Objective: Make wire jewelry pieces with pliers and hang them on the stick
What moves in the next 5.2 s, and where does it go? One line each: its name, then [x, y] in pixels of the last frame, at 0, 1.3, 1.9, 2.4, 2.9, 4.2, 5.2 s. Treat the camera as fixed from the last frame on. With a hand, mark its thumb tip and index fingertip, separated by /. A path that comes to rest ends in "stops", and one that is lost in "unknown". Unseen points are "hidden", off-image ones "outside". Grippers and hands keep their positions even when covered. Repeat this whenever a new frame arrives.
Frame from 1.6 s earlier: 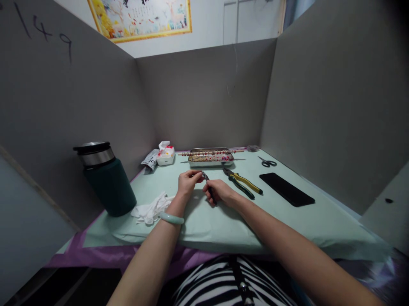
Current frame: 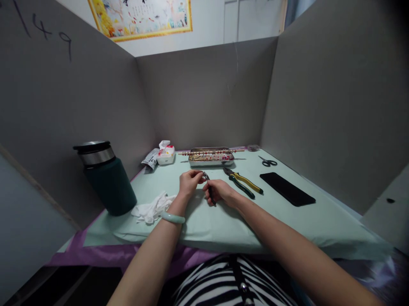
left hand: [204, 173]/[204, 174] [200, 171]/[199, 171] [205, 173]/[205, 174] [211, 178]/[209, 178] [209, 176]/[209, 177] [199, 167]/[210, 166] [196, 166]/[212, 166]
right hand: [207, 185]/[204, 190] [209, 182]/[207, 190] [210, 179]/[211, 178] [211, 177]/[210, 179] [211, 176]/[211, 177] [209, 175]/[212, 181] [206, 179]/[210, 182]

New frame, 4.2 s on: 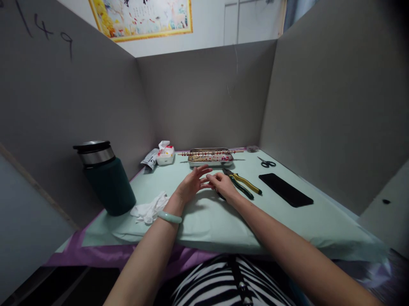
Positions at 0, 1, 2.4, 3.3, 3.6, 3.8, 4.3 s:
small wire ring with red bead: [208, 177] [204, 181] [203, 184] [204, 183] [205, 182] [210, 178] [211, 176]
left hand: [198, 168]/[209, 166] [195, 167]/[211, 167] [190, 164]/[211, 165] [188, 164]/[211, 165] [189, 164]/[211, 165] [187, 164]/[209, 164] [197, 169]/[208, 167]
right hand: [208, 175]/[211, 182] [205, 179]/[209, 182] [203, 184]/[204, 185] [205, 183]/[207, 183] [205, 182]/[207, 184] [212, 177]/[210, 174] [211, 174]/[213, 174]

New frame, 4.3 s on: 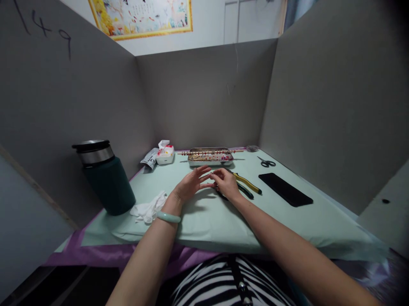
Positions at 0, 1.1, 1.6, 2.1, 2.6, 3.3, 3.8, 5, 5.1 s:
left hand: [197, 168]/[208, 167] [205, 176]/[207, 180] stops
right hand: [211, 174]/[213, 174] [208, 178]/[207, 181] [209, 175]/[207, 179] [209, 177]/[208, 179] [209, 177]/[209, 178] [208, 176]/[208, 179] [209, 176]/[208, 179] [209, 177]/[209, 176] [209, 177]/[209, 174]

